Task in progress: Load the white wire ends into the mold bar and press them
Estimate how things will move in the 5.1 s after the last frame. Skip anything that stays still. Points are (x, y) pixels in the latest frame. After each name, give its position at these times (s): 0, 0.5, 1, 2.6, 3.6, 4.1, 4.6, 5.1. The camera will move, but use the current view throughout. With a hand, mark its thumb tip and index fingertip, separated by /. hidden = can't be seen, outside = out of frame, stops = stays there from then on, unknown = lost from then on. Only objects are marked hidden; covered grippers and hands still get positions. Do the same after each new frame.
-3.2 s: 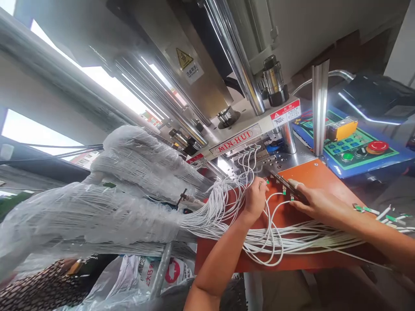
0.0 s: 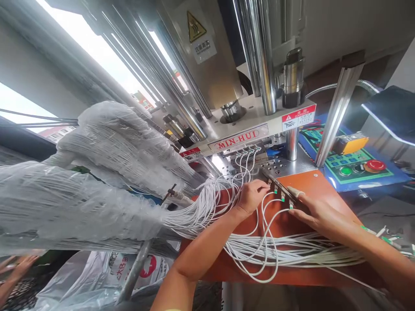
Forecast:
dark metal mold bar: (283, 189) (282, 188) (282, 187) (285, 202) stops
dark metal mold bar: hidden hidden hidden hidden (245, 150) (252, 154) (259, 158) (266, 163)
white wires with molded ends: (245, 164) (245, 164) (245, 164) (238, 166) (235, 164) (241, 159) (249, 159) (207, 185)
left hand: (268, 189)/(271, 190) (267, 188)/(271, 190) (267, 189)/(272, 190) (242, 161)/(243, 168) (238, 157)/(243, 160) (240, 163)/(242, 167) (247, 162)/(251, 171) (201, 174)/(197, 179)
right hand: (292, 210)/(286, 193) (292, 210)/(286, 191) (292, 210)/(286, 191) (241, 151)/(246, 149) outside (262, 150)/(259, 147) (253, 142)/(253, 138) (278, 162)/(283, 163)

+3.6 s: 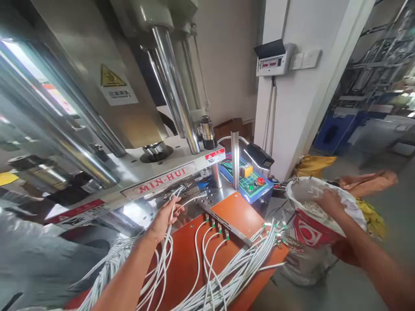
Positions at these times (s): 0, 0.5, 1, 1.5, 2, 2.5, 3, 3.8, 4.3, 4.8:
dark metal mold bar: (224, 225) (224, 225) (224, 225) (224, 225) (224, 225) (224, 225) (229, 229) (185, 195) (182, 191) hidden
dark metal mold bar: (185, 189) (193, 192) (200, 195) (208, 198) (243, 199) (230, 206) (232, 206) hidden hidden hidden
white wires with green tips: (207, 252) (207, 252) (207, 252) (207, 252) (207, 252) (207, 252) (216, 275) (191, 231) (188, 226) (189, 228)
white wires with molded ends: (174, 207) (179, 201) (188, 199) (126, 256) (93, 257) (108, 263) (64, 267) stops
left hand: (178, 198)/(184, 200) (181, 205)/(183, 209) (189, 202)/(193, 210) (122, 237)/(112, 249) (87, 237)/(67, 258) (155, 252)/(150, 256) (216, 235)/(222, 215) (175, 204)/(171, 196) (172, 195)/(171, 191) (179, 194)/(179, 189)
right hand: (313, 190)/(315, 194) (202, 186)/(199, 184) (193, 179)/(192, 176) (217, 194)/(222, 195) (257, 199)/(262, 201) (243, 207)/(244, 207) unknown

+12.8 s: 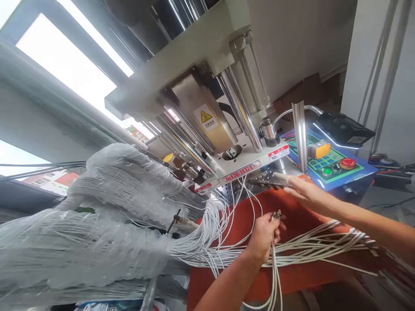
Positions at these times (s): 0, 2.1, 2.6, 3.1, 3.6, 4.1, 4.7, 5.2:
dark metal mold bar: (276, 182) (274, 198) (278, 197) (281, 198) (277, 196) stops
white wires with green tips: (274, 246) (262, 242) (269, 240) (271, 238) (271, 238) (271, 239) (265, 233) (267, 230)
left hand: (283, 218)/(284, 220) (263, 201)/(270, 204) (275, 206)/(275, 214) (284, 205)/(281, 212) (282, 204)/(280, 211) (280, 204)/(278, 208) (266, 202)/(263, 203) (271, 198)/(270, 207)
right hand: (288, 195)/(276, 180) (285, 214)/(288, 208) stops

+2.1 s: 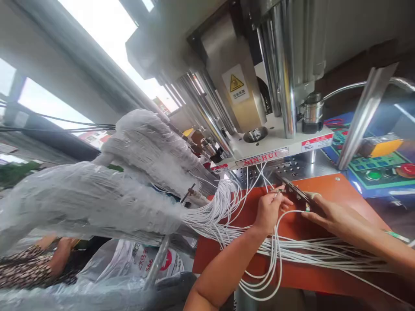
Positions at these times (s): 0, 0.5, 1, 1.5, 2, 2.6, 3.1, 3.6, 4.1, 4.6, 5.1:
dark metal mold bar: (299, 193) (305, 193) (308, 194) (304, 192) stops
white wires with green tips: (276, 233) (283, 234) (287, 232) (287, 233) (286, 232) (281, 225) (285, 224) (281, 221) (281, 222) (281, 220) (284, 217)
left hand: (285, 193)/(293, 198) (298, 201)/(295, 210) (310, 203)/(304, 209) (307, 202)/(303, 207) (305, 201)/(301, 205) (289, 195)/(283, 195) (296, 193)/(291, 201) (300, 193)/(295, 199) (299, 193)/(294, 197) (286, 188)/(283, 187) (280, 190)/(279, 188)

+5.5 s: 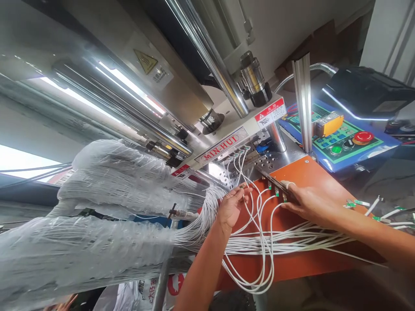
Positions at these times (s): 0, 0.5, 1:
left hand: (244, 191)/(245, 186) (259, 185)/(266, 184) (262, 184)/(267, 182)

